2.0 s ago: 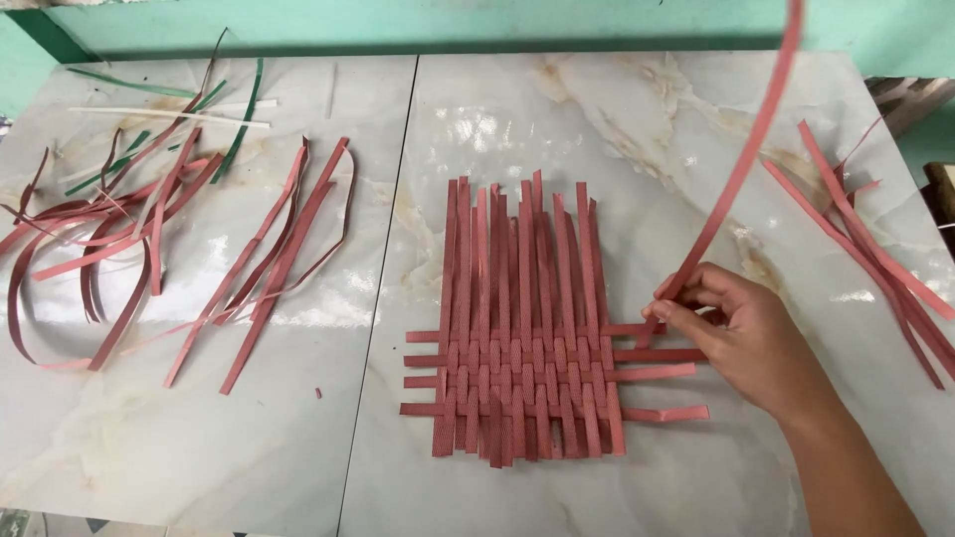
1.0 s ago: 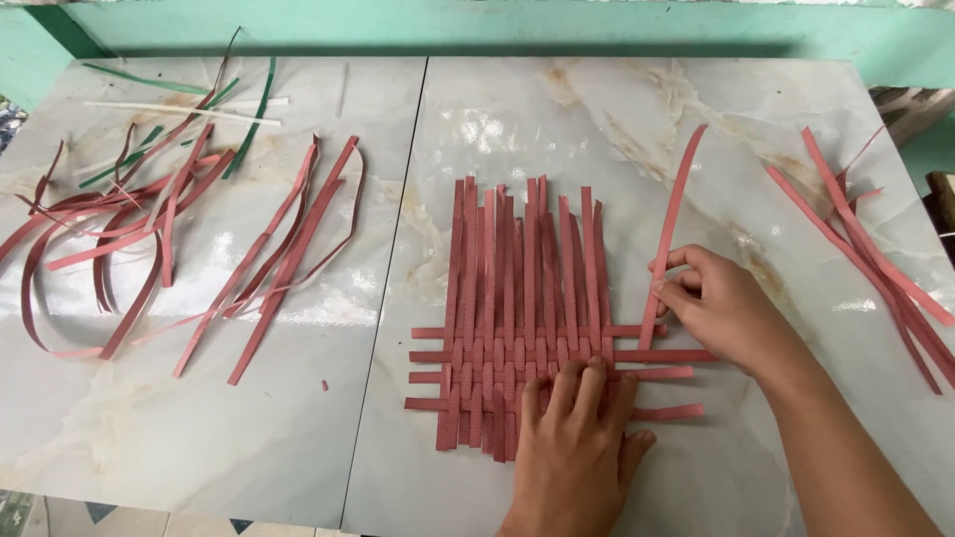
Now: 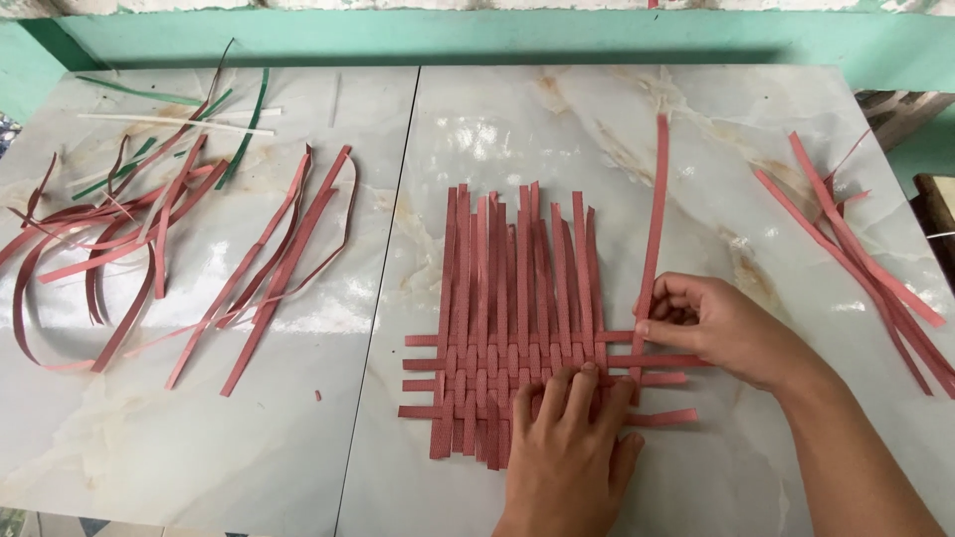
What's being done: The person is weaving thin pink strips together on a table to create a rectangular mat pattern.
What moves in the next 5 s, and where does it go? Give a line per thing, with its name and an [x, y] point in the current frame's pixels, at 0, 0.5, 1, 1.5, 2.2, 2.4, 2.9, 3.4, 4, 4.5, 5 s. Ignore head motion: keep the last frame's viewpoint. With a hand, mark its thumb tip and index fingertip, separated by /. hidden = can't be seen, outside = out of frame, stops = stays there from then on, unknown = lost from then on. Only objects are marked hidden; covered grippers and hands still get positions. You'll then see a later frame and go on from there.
pink strip: [652, 254] [650, 270] [625, 306] [609, 309] stops
pink strip: [278, 286] [278, 286] [278, 286] [278, 286] [278, 286] [278, 286] [277, 277] [295, 318] [462, 374] [815, 262] [678, 223]
thin bent pale pink strip: [298, 285] [298, 285] [298, 285] [298, 285] [298, 285] [298, 285] [298, 285] [294, 293] [334, 308] stops
left hand: [633, 431]/[625, 388] [654, 466]/[619, 406] [616, 427]/[608, 380] [600, 428]/[603, 374] [611, 437]/[606, 377] [626, 445]/[611, 387] [247, 356]/[232, 328] [252, 397]/[254, 371] [495, 433]/[469, 394] [610, 395]/[604, 392] [676, 413]/[632, 374]
right hand: [634, 327]/[646, 335] [634, 318]/[642, 335] [623, 335]/[633, 298] [619, 440]/[607, 343] [622, 435]/[610, 333] [699, 359]/[712, 293] unknown

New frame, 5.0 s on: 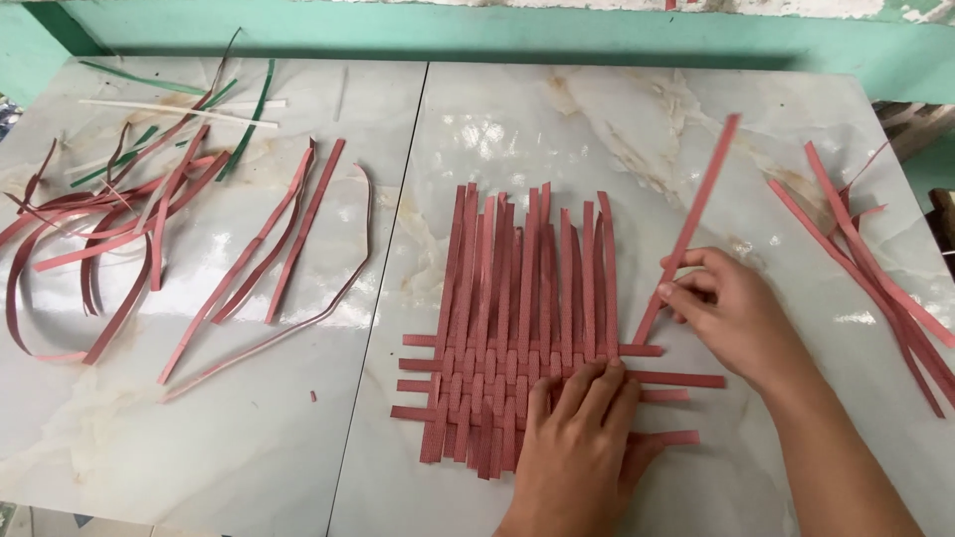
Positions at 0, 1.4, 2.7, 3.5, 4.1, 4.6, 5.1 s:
pink strip: [686, 234] [664, 272] [689, 251] [671, 266] [658, 305] [660, 305] [656, 315]
left hand: [680, 436]/[634, 392] [673, 446]/[630, 374] [668, 456]/[637, 389] [655, 450]/[620, 347] [660, 477]/[644, 426] [655, 486]/[643, 451] [649, 480]/[643, 451]
right hand: [663, 286]/[667, 275] [661, 306]/[660, 319] [672, 295]/[677, 294] [656, 313]/[668, 318] [660, 298]/[666, 271] [663, 300]/[664, 272] [659, 319]/[656, 297]

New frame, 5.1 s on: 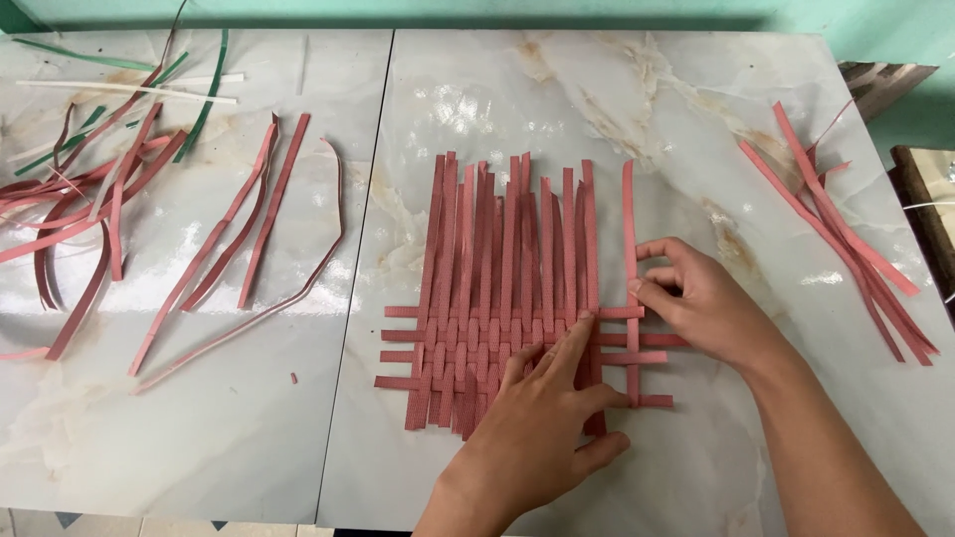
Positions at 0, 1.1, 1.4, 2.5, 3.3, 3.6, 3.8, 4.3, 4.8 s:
pink strip: [631, 280] [617, 305] [609, 304] [603, 305] [604, 307] [604, 304] [604, 304] [604, 305] hidden
left hand: [627, 439]/[622, 412] [606, 442]/[602, 338] [608, 438]/[595, 318] [599, 435]/[600, 327] [609, 428]/[603, 336] [610, 426]/[603, 336] [610, 427]/[603, 336] [615, 427]/[604, 337] [594, 393]/[596, 319]
right hand: [634, 283]/[631, 262] [632, 385]/[618, 290] [622, 391]/[611, 292] [621, 394]/[604, 298] [627, 407]/[612, 304] [626, 410]/[607, 314] [627, 403]/[608, 316] [619, 412]/[604, 308] [623, 413]/[603, 305]

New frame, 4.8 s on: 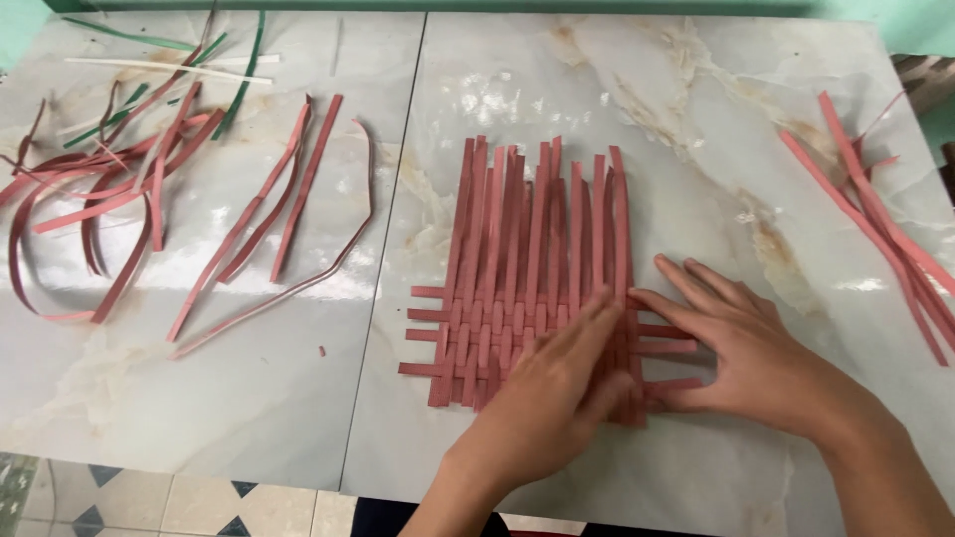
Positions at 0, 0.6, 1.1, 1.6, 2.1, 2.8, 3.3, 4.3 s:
left hand: [620, 378]/[623, 305] [516, 384]/[541, 320] [512, 379]/[541, 327] [513, 378]/[542, 328] [510, 375]/[541, 332] [525, 373]/[541, 334] [522, 378]/[545, 334] [565, 387]/[538, 308]
right hand: [645, 402]/[629, 294] [645, 398]/[628, 300] [649, 387]/[628, 299] [646, 383]/[628, 301] [656, 377]/[628, 301] [638, 376]/[624, 298] [638, 357]/[627, 295] [607, 389]/[630, 298]

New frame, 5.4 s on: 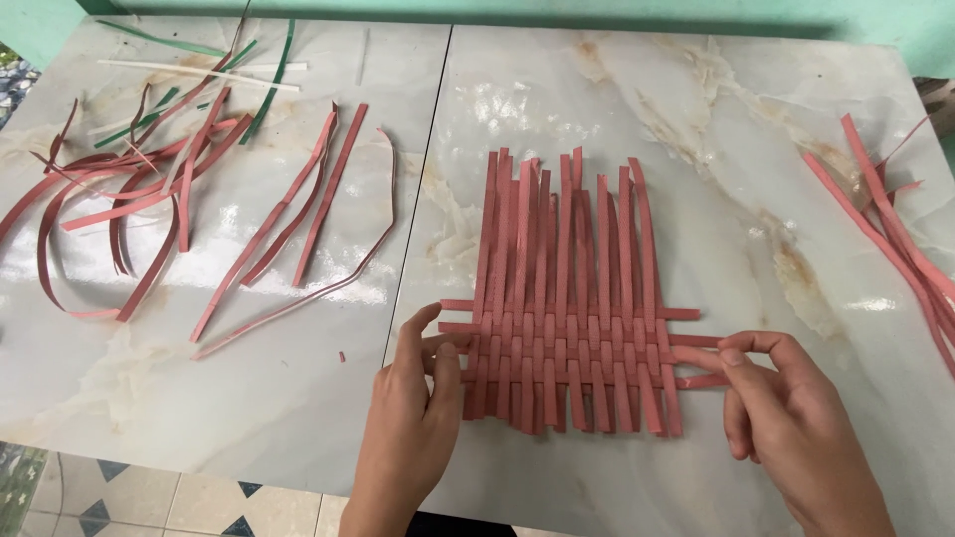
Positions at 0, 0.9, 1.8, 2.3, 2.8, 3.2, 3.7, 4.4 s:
left hand: [444, 349]/[450, 313] [487, 354]/[464, 314] [545, 361]/[486, 312] [543, 363]/[487, 311] [541, 365]/[487, 310] [543, 364]/[488, 311] [523, 345]/[480, 305] [542, 368]/[513, 296]
right hand: [730, 348]/[716, 367] [710, 326]/[694, 354] [628, 378]/[689, 358] [636, 367]/[685, 355] [635, 368]/[683, 359] [632, 370]/[680, 357] [692, 360]/[716, 345] [620, 335]/[640, 269]

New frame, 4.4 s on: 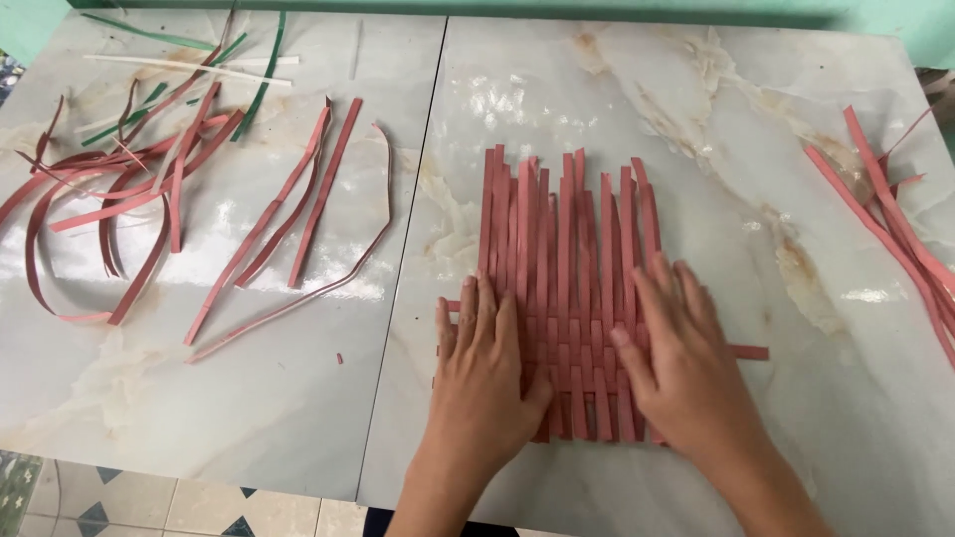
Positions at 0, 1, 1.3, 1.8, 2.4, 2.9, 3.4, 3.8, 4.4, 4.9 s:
left hand: [541, 370]/[511, 297] [564, 354]/[513, 290] [562, 353]/[512, 291] [444, 331]/[427, 271] [465, 394]/[465, 296] [463, 388]/[467, 295] [461, 383]/[471, 302] [562, 391]/[557, 326] [541, 401]/[561, 333] [542, 396]/[559, 337]
right hand: [620, 337]/[640, 269] [611, 353]/[633, 292] [611, 356]/[631, 291] [756, 308]/[741, 260] [680, 417]/[668, 301] [688, 408]/[671, 297] [688, 405]/[672, 303] [648, 393]/[647, 302] [621, 397]/[617, 322] [619, 390]/[612, 312]

